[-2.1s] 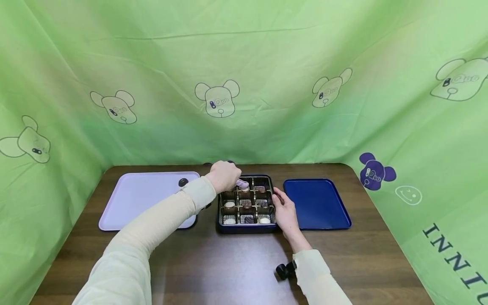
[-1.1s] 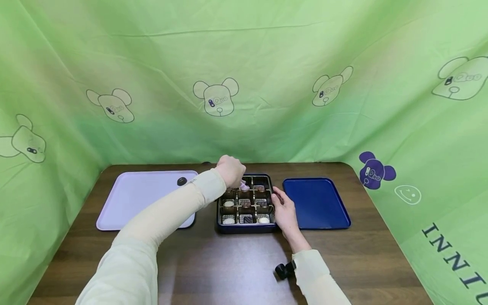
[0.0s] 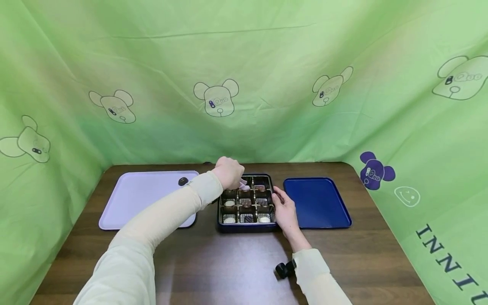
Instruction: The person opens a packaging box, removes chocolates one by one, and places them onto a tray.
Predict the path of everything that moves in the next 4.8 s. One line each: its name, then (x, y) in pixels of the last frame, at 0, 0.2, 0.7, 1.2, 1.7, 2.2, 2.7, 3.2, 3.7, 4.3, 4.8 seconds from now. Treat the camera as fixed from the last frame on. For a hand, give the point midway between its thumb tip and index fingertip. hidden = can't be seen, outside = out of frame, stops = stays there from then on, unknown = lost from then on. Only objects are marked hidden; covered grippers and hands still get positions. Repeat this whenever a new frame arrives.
lilac tongs: (242, 183) (242, 183) (243, 184) (242, 184) (241, 182) (244, 184) (242, 182) (240, 178) (238, 172) (218, 164) (192, 162)
white heart-shaped chocolate: hidden hidden hidden hidden hidden hidden (246, 185) (246, 180) (246, 175) (229, 164) (203, 162)
left hand: (249, 180) (249, 179) (252, 182) (250, 181) (249, 181) (250, 182) (248, 179) (246, 177) (245, 173) (226, 166) (200, 165)

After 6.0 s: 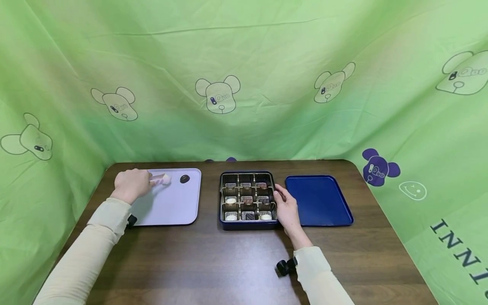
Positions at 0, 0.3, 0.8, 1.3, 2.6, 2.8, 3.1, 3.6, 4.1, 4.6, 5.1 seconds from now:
lilac tongs: (156, 180) (158, 183) (158, 183) (161, 174) (233, 168) (242, 172) (254, 176) (258, 179) (260, 182) stops
left hand: (166, 183) (167, 185) (167, 184) (170, 178) (241, 170) (249, 174) (259, 178) (265, 179) stops

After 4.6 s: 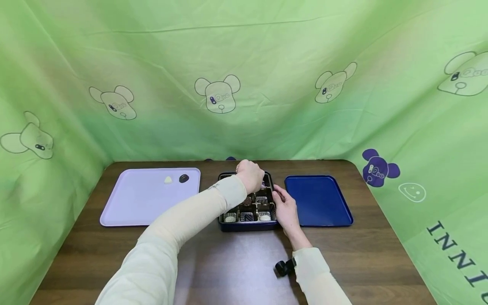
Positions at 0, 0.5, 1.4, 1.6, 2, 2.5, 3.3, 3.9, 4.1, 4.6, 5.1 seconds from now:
lilac tongs: (263, 185) (261, 184) (262, 182) (261, 180) (258, 176) (246, 168) (229, 164) (213, 162) (211, 162) (207, 163) (199, 164)
brown rectangular chocolate: hidden hidden hidden (265, 181) (264, 177) (252, 168) (238, 163) (223, 160) (222, 160) (218, 161) (210, 161)
left hand: (270, 182) (267, 181) (266, 179) (263, 179) (263, 177) (251, 170) (234, 166) (219, 165) (217, 165) (213, 166) (205, 168)

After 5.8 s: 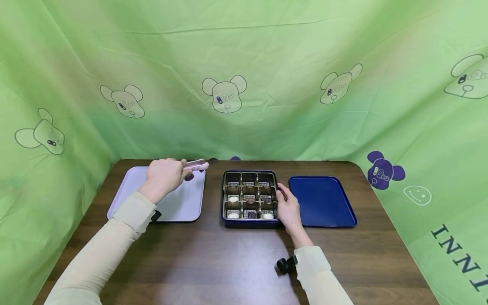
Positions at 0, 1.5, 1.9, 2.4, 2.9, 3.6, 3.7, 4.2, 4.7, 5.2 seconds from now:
lilac tongs: (193, 166) (176, 182) (176, 184) (176, 184) (176, 183) (204, 182) (209, 184) (220, 191) (227, 193) (230, 195)
brown rectangular chocolate: (204, 164) (187, 181) (185, 184) stops
left hand: (199, 170) (184, 187) (183, 189) (183, 188) (183, 185) (210, 186) (214, 187) (226, 193) (229, 194) (234, 194)

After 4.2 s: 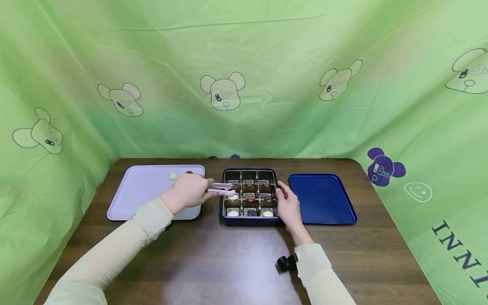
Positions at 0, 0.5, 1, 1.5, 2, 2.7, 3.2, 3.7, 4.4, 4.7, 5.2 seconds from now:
lilac tongs: (220, 190) (226, 191) (229, 193) (232, 194) (232, 194) (232, 195) (230, 191) (228, 186) (223, 180) (218, 179) (211, 180)
white round chocolate: (233, 197) hidden hidden hidden hidden hidden (236, 195) (235, 189) (232, 182) (227, 180) (221, 179)
left hand: (225, 191) (229, 192) (233, 192) (237, 191) (238, 189) (237, 190) (233, 189) (231, 188) (228, 182) (223, 181) (216, 182)

